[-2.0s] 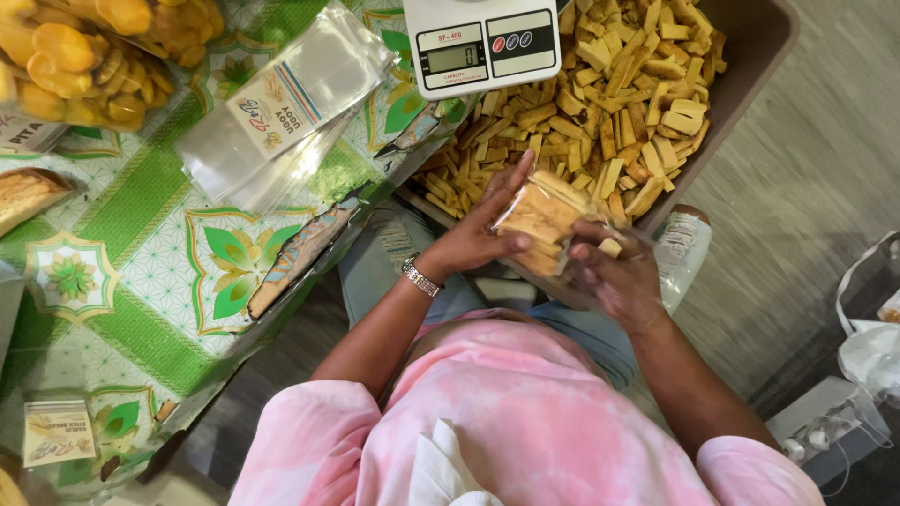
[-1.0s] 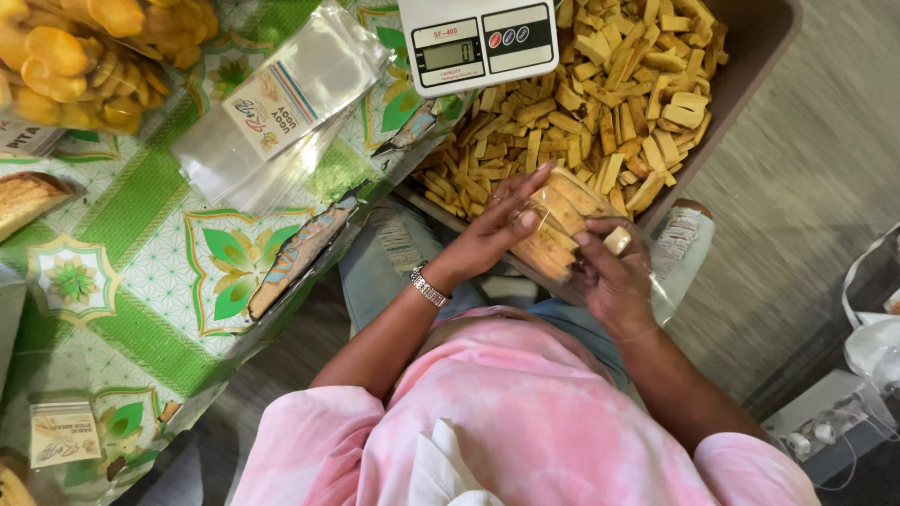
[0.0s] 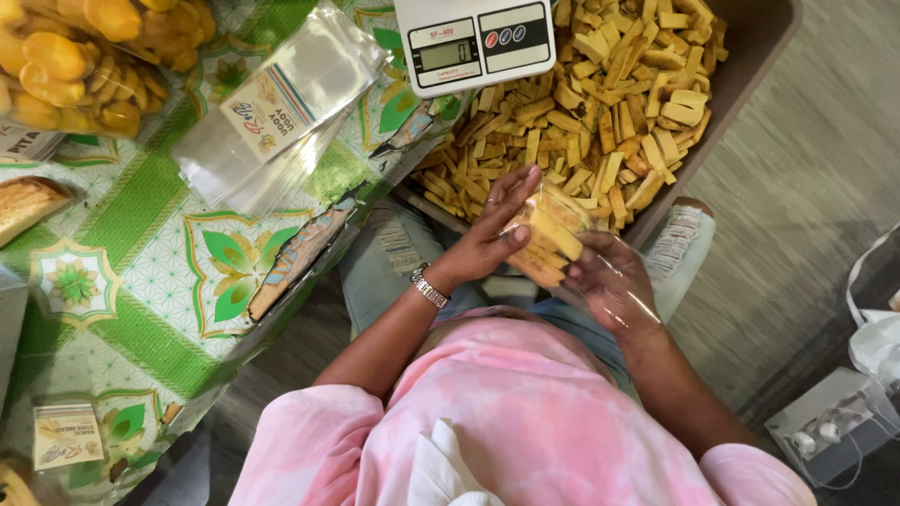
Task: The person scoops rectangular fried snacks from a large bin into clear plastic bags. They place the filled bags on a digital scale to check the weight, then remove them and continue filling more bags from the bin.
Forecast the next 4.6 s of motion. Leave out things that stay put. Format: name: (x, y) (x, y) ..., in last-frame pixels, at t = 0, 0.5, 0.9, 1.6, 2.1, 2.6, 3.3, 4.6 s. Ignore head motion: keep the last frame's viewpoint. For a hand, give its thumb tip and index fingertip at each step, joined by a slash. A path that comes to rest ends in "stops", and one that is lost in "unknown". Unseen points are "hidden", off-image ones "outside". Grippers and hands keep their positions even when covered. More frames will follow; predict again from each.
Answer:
clear plastic bag of fried snacks: (551, 235) (532, 239) (521, 237) (455, 216) (468, 226) (482, 199) (510, 223) (525, 227)
single fried snack stick: hidden hidden hidden hidden hidden (607, 229) (555, 224) hidden
left hand: (533, 236)/(538, 174) (531, 279)/(516, 176) (512, 266)/(497, 174) (443, 244)/(423, 167) (416, 233)/(433, 159) (460, 237)/(429, 141) (487, 248)/(473, 160) (513, 254)/(509, 176)
right hand: (584, 253)/(581, 241) (590, 262)/(571, 259) (555, 252)/(538, 250) (540, 255)/(527, 249) (511, 153)/(531, 123) (636, 231)/(635, 220) (585, 239)/(581, 227) (549, 249)/(549, 243)

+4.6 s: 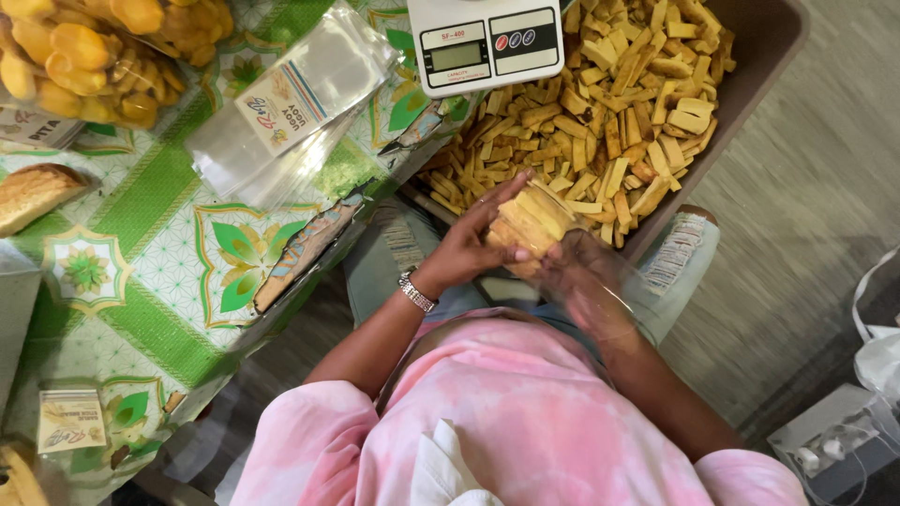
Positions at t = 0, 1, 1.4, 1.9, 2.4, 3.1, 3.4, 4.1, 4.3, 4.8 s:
clear plastic bag of fried snacks: (534, 229) (525, 207) (495, 223) (475, 231) (492, 243) stops
handful of fried snack sticks: hidden hidden hidden hidden hidden hidden hidden hidden (713, 93) (675, 92)
left hand: (522, 255)/(520, 178) (525, 249)/(496, 176) (499, 283)/(487, 202) (478, 270)/(453, 195) (485, 277)/(468, 201) stops
right hand: (557, 251)/(558, 246) (591, 215)/(556, 158) (512, 284)/(534, 194) (625, 128)/(642, 112) (636, 125)/(640, 102) (636, 117)/(651, 110) (631, 102)/(653, 97) (616, 130)/(624, 129) (711, 99)/(714, 78) (617, 119)/(627, 108)

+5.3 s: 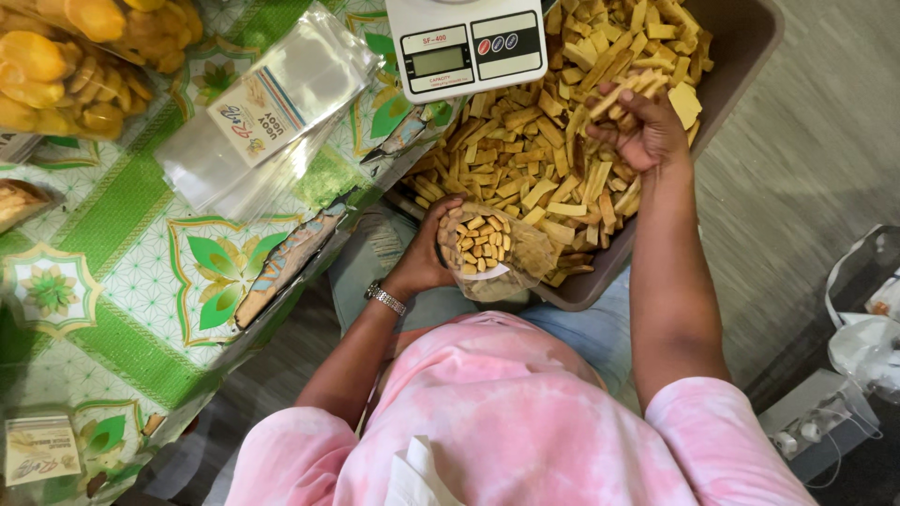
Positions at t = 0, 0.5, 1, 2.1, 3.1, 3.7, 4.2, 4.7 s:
handful of fried snack sticks: (627, 94) hidden hidden (535, 234) (488, 245) (486, 243) hidden hidden
handful of fried snack sticks: hidden hidden hidden hidden hidden (577, 164) (483, 244) (489, 242)
right hand: (625, 94)/(628, 73) (545, 138)/(558, 103) (569, 142)/(600, 116) (537, 268)/(527, 226) (536, 164)/(560, 134) (563, 158)/(555, 138) (504, 258)/(490, 229) (515, 252)/(508, 239)

